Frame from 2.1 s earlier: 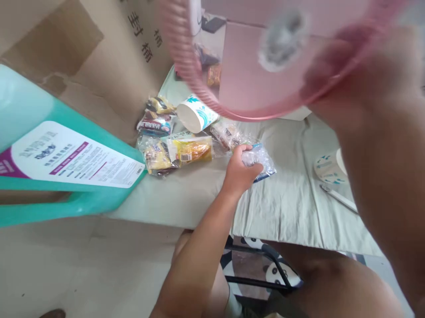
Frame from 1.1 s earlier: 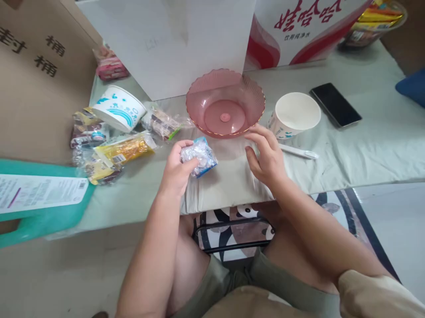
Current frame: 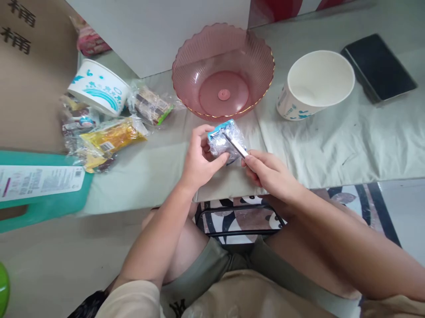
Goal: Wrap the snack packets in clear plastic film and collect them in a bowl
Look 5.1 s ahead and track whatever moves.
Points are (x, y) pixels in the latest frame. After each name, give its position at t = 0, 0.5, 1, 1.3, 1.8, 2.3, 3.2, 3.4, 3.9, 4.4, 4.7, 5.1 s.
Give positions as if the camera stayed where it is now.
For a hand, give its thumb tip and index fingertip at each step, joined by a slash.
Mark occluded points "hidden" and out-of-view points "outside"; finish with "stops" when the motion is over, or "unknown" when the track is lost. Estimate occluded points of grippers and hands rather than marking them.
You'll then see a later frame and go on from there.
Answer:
blue snack packets: (226, 142) (225, 133) (233, 135) (233, 137) (233, 148) (232, 156) (230, 149) (230, 150) (228, 157) (222, 159) (223, 160) (236, 150)
clear plastic film: (228, 144) (226, 133) (233, 135) (233, 138) (229, 144) (225, 155) (231, 149) (230, 151) (229, 171) (224, 160) (217, 160) (219, 159)
white utility knife: (242, 151) (247, 156) (342, 97) (298, 122) (288, 136) stops
white paper cup with teal print: (315, 86) (315, 86) (309, 86) (310, 53) stops
left hand: (234, 154)/(214, 131) (230, 142)/(207, 123) (238, 146)/(212, 125) (235, 147)/(213, 129) (231, 154)/(220, 138) (214, 152)/(212, 138) (199, 151)/(203, 147) (192, 154)/(194, 157) (195, 175)/(199, 180) (200, 157)/(191, 152) (201, 160)/(198, 164) (189, 150)/(185, 155)
right hand: (242, 155)/(243, 169) (248, 161)/(260, 176) (337, 108)/(320, 120) (294, 125)/(284, 130) (267, 147)/(260, 136) (253, 163)/(234, 143) (269, 150)/(264, 133) (271, 150)/(266, 154) (262, 175)/(257, 175) (229, 167)/(220, 153) (226, 171)/(214, 147) (229, 156)/(222, 143)

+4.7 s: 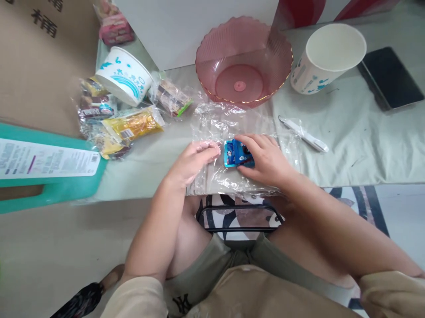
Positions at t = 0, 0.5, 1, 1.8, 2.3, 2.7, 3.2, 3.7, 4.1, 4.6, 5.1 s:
blue snack packets: (238, 154) (255, 143) (291, 72) (253, 83) stops
clear plastic film: (236, 152) (238, 151) (250, 166) (237, 150) (252, 136) (245, 147) (228, 133) (254, 139) (246, 144) (245, 158) (243, 162)
left hand: (221, 151)/(217, 155) (212, 140)/(205, 145) (217, 148)/(210, 153) (197, 139)/(196, 131) (216, 206)/(227, 154) (202, 146)/(204, 153) (168, 128)/(173, 143) (205, 130)/(201, 143) (195, 148)/(193, 145) (203, 165)/(201, 171) (215, 155)/(211, 141)
right hand: (240, 164)/(232, 140) (250, 148)/(241, 136) (305, 57)/(282, 68) (256, 198)/(241, 177) (282, 158)/(289, 163) (294, 172)/(265, 157) (268, 182)/(257, 156) (313, 135)/(306, 138) (298, 132)/(296, 138) (292, 139)/(292, 139) (285, 148)/(276, 120)

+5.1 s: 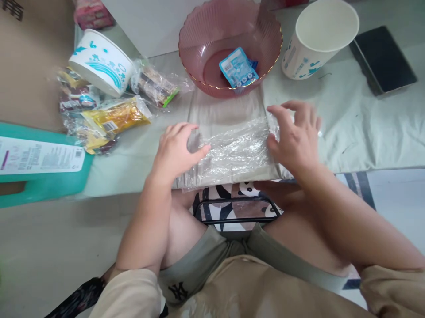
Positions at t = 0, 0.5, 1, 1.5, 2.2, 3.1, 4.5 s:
clear plastic film: (232, 154) (219, 166) (215, 167) (245, 142) (243, 142) (234, 157) (233, 140)
left hand: (204, 148)/(199, 133) (195, 159)/(193, 159) (184, 134)/(174, 122) (237, 131)/(236, 133) (245, 160)/(244, 161) (215, 143)/(220, 131) (221, 129)/(214, 127)
right hand: (274, 138)/(265, 109) (239, 152)/(222, 131) (235, 157)/(234, 160) (245, 130)/(252, 133) (256, 134)/(254, 128) (259, 144)/(272, 106) (246, 138)/(252, 136)

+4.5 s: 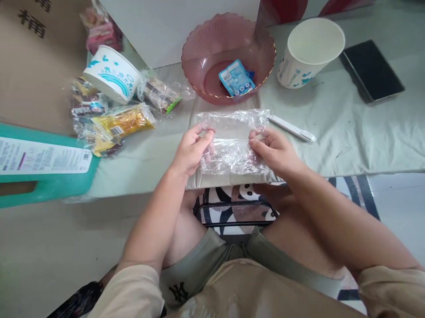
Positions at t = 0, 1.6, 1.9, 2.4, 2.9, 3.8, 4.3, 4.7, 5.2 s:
clear plastic film: (231, 144) (246, 154) (246, 139) (340, 2) hidden hidden hidden hidden hidden
yellow snack packet: (123, 121) (123, 121) (123, 121) (123, 121) (124, 123) (126, 125) (144, 134) (173, 154) (186, 152)
clear plastic film: (121, 121) (121, 121) (121, 121) (121, 121) (124, 122) (129, 124) (148, 131) (172, 160) (189, 164)
left hand: (219, 134)/(214, 132) (241, 133)/(239, 142) (246, 145)/(240, 127) (308, 32)/(326, 20) outside/(359, 4) (146, 131)/(121, 114) (152, 143)/(144, 140) (173, 145)/(164, 143) (177, 131)/(175, 143)
right hand: (243, 142)/(249, 141) (262, 137)/(259, 149) (251, 147)/(252, 124) (334, 78)/(335, 77) (358, 68)/(348, 72) (207, 128)/(207, 121) (201, 136)/(200, 130) (188, 149)/(188, 133) (180, 150)/(193, 116)

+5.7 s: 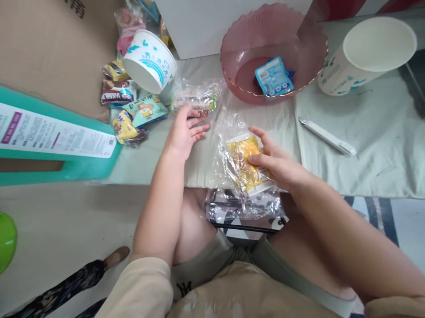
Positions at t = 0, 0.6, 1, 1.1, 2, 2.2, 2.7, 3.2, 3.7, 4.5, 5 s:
yellow snack packet: (248, 163) (273, 141) (269, 136) (272, 134) (262, 137) (260, 136) (261, 149) (263, 162) (249, 152) (273, 143) (261, 140)
clear plastic film: (244, 170) (268, 136) (266, 134) (268, 136) (262, 143) (259, 143) (259, 157) (256, 171) (244, 159) (275, 149) (264, 143)
left hand: (191, 95)/(202, 111) (247, 139)/(239, 139) (264, 153)/(265, 154) (265, 157)/(274, 153) (281, 153)/(266, 131) (280, 156)/(264, 130) (262, 173)/(257, 130) (269, 155)/(265, 124) (248, 127)/(246, 124) (277, 164)/(273, 139) (263, 136)/(259, 136)
right hand: (245, 157)/(247, 130) (257, 147)/(279, 108) (253, 147)/(274, 112) unknown

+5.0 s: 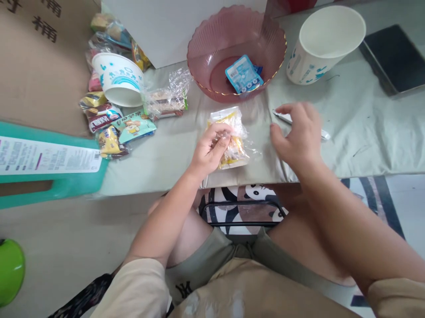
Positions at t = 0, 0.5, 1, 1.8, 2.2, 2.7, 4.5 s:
white utility knife: (301, 125) (289, 128) (274, 133) (256, 144) (245, 156) (245, 160) (301, 123)
yellow snack packet: (228, 139) (224, 140) (242, 143) (224, 124) (220, 123) (197, 122) (236, 148)
clear plastic film: (230, 141) (228, 139) (245, 143) (225, 126) (222, 125) (197, 123) (231, 160)
left hand: (231, 135)/(232, 134) (222, 124)/(224, 129) (249, 152)/(231, 116) (230, 130)/(212, 112) (225, 131)/(205, 111) (185, 117)/(175, 110) (195, 172)/(193, 185)

